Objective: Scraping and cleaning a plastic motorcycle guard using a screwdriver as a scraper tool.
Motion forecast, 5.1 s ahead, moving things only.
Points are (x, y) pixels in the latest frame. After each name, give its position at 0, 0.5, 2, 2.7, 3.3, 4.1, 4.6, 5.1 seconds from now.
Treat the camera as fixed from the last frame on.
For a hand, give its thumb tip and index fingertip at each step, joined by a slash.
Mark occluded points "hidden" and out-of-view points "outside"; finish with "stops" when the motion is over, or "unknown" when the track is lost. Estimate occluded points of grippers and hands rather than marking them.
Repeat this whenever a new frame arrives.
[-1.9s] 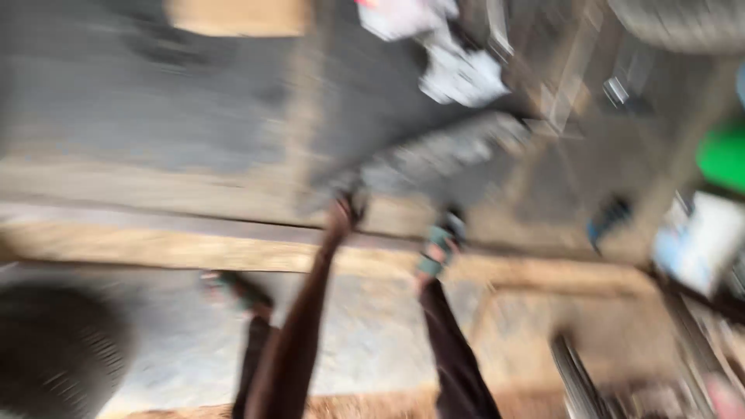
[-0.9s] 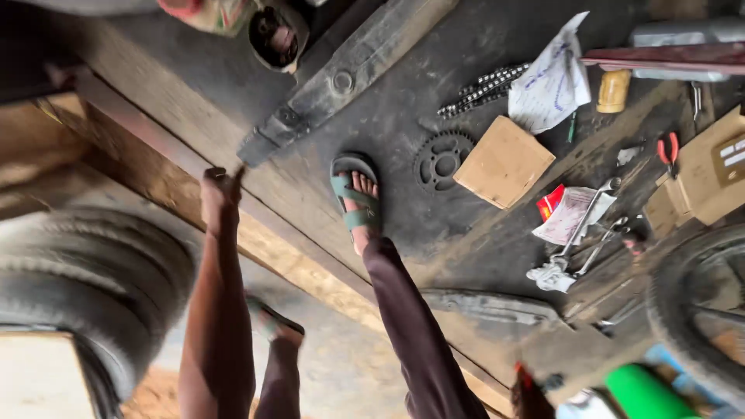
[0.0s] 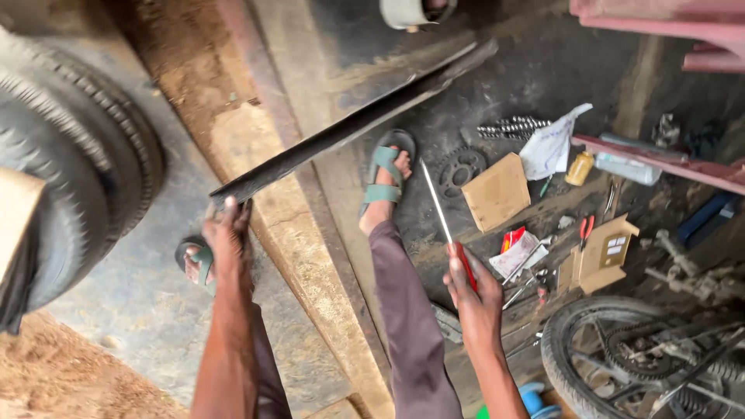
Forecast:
long dusty black plastic chain guard: (349, 126) (270, 170) (245, 176) (261, 250) outside hidden hidden outside
red-handled screwdriver: (452, 239) (379, 152) (420, 104) (398, 201) outside hidden hidden hidden
left hand: (234, 203)/(217, 200) (169, 240)/(162, 228) (236, 186)/(245, 161) (210, 299)/(230, 249) outside unknown
right hand: (454, 260)/(451, 246) (386, 165)/(387, 155) (434, 98)/(433, 97) (406, 211)/(406, 201) outside unknown

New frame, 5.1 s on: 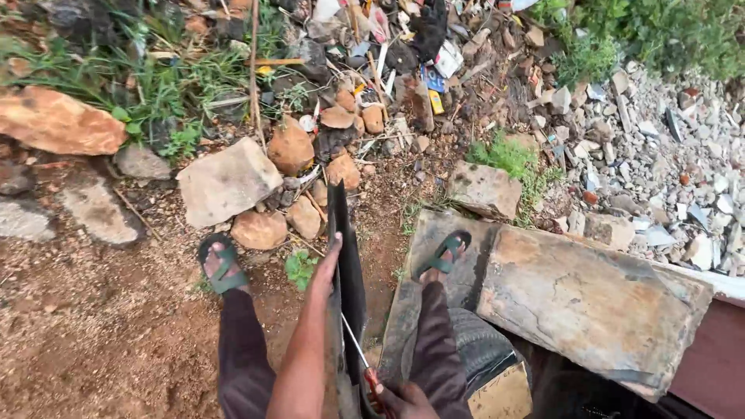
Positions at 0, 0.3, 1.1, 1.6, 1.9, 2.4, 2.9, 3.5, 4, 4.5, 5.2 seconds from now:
long dusty black plastic chain guard: (347, 297) (340, 300) (343, 297) (336, 284) (335, 279) (315, 279) (308, 275) (291, 283) (287, 284) (290, 282) (286, 289)
red-handled screwdriver: (367, 368) (367, 326) (363, 318) (351, 314) (366, 266) (338, 288) (334, 317) (320, 333) (314, 344) (315, 308) (318, 273)
left hand: (340, 238)/(344, 250) (339, 246)/(329, 262) (337, 234)/(326, 245) (322, 337)/(342, 347) (316, 340)/(331, 349) (288, 332)/(304, 345) (278, 324)/(290, 335) (258, 328)/(265, 334) (254, 327)/(261, 333) (259, 327)/(266, 336) (256, 328)/(259, 333)
right hand: (377, 386)/(374, 396) (374, 340)/(377, 349) (368, 333)/(368, 339) (354, 330)/(354, 337) (374, 272)/(371, 268) (343, 286)/(338, 287) (360, 323)/(333, 314) (329, 339)/(330, 338) (328, 348)/(319, 341) (325, 311)/(318, 311) (339, 277)/(337, 285)

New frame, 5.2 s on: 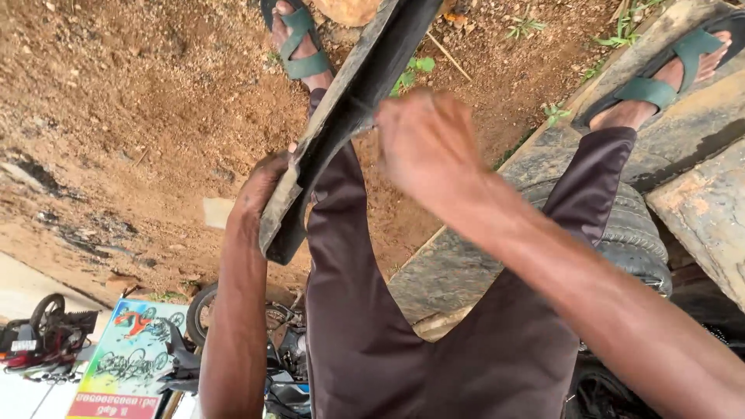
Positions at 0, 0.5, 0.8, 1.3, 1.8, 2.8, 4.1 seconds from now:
long dusty black plastic chain guard: (346, 107) (348, 100) (344, 98) (360, 95) (358, 77) stops
red-handled screwdriver: (375, 114) (374, 132) (358, 183) (355, 197) (365, 174) (373, 160) (396, 78)
left hand: (292, 159)/(302, 161) (295, 148)/(304, 151) (295, 145)/(309, 155) (309, 150)/(323, 159) (318, 133)/(331, 148) (312, 137)/(325, 146) (307, 132)/(312, 132)
right hand: (410, 132)/(404, 143) (376, 174)/(365, 170) (369, 195)/(369, 183) (384, 220)/(374, 179) (377, 191)/(379, 191) (389, 173)/(388, 168) (436, 93)/(410, 66)

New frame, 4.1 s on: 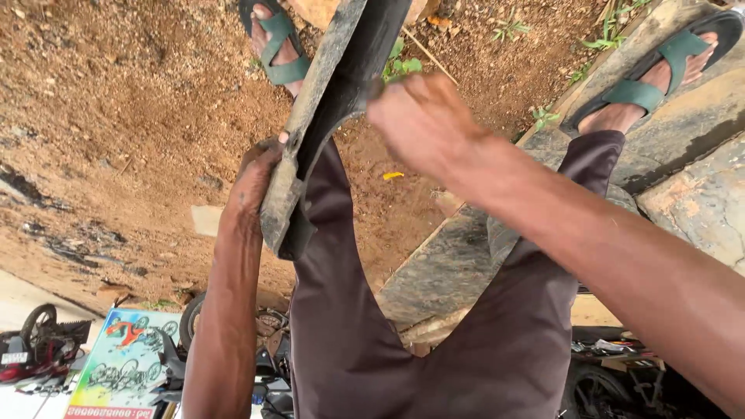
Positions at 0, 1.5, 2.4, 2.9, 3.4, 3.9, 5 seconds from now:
long dusty black plastic chain guard: (334, 87) (328, 96) (316, 94) (320, 92) (312, 97) stops
red-handled screwdriver: (372, 91) (329, 238) (354, 259) (355, 260) (350, 289) (331, 297) (333, 276)
left hand: (286, 145)/(292, 144) (286, 141)/(299, 152) (281, 125)/(281, 128) (278, 128)/(278, 131) (273, 130)/(277, 131) (273, 132)/(273, 129) (270, 142)/(276, 142)
right hand: (414, 107)/(387, 79) (339, 253)/(351, 262) (361, 276)/(358, 271) (366, 282)/(370, 282) (364, 320)/(355, 294) (346, 343)/(340, 295) (348, 314)/(338, 274)

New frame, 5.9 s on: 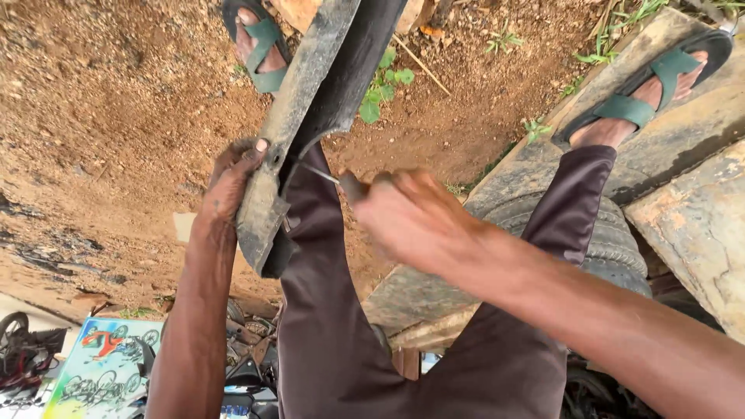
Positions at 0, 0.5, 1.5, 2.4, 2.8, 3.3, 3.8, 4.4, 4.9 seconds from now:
long dusty black plastic chain guard: (314, 105) (319, 110) (312, 121) (311, 100) (310, 105) (305, 106) (303, 110) (305, 103) (300, 101)
red-handled screwdriver: (340, 183) (372, 107) outside (346, 54) (360, 27) (317, 107) (362, 25) (321, 109) (312, 100)
left hand: (261, 147)/(258, 143) (263, 151)/(264, 153) (261, 161)/(271, 171) (255, 161)/(276, 169) (253, 147)/(271, 155) (248, 146)/(267, 159) (249, 154)/(265, 158) (252, 142)/(266, 159) (249, 141)/(263, 145)
right hand: (391, 210)/(356, 163) (426, 124)/(387, 93) (425, 1)/outside (366, 51)/(376, 70) (387, 27)/(384, 39) (343, 106)/(353, 113) (392, 25)/(382, 28) (351, 97)/(347, 103) (342, 121)/(335, 105)

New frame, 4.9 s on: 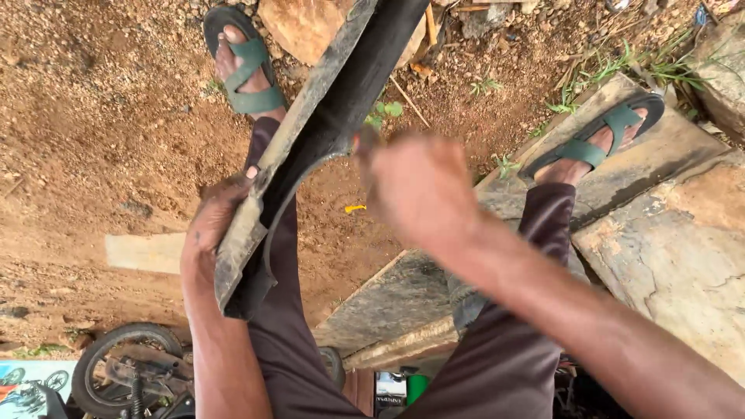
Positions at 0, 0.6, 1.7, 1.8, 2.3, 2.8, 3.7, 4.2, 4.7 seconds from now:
red-handled screwdriver: (354, 142) (346, 162) outside (421, 17) outside outside outside outside outside
left hand: (251, 171)/(262, 173) (247, 170)/(257, 181) (244, 181)/(258, 181) (245, 178)/(258, 186) (245, 181)/(258, 189) (245, 186)/(261, 189) (243, 177)/(259, 186) stops
right hand: (387, 167)/(376, 149) (373, 190)/(367, 166) outside outside/(459, 19) outside outside outside outside outside/(470, 4)

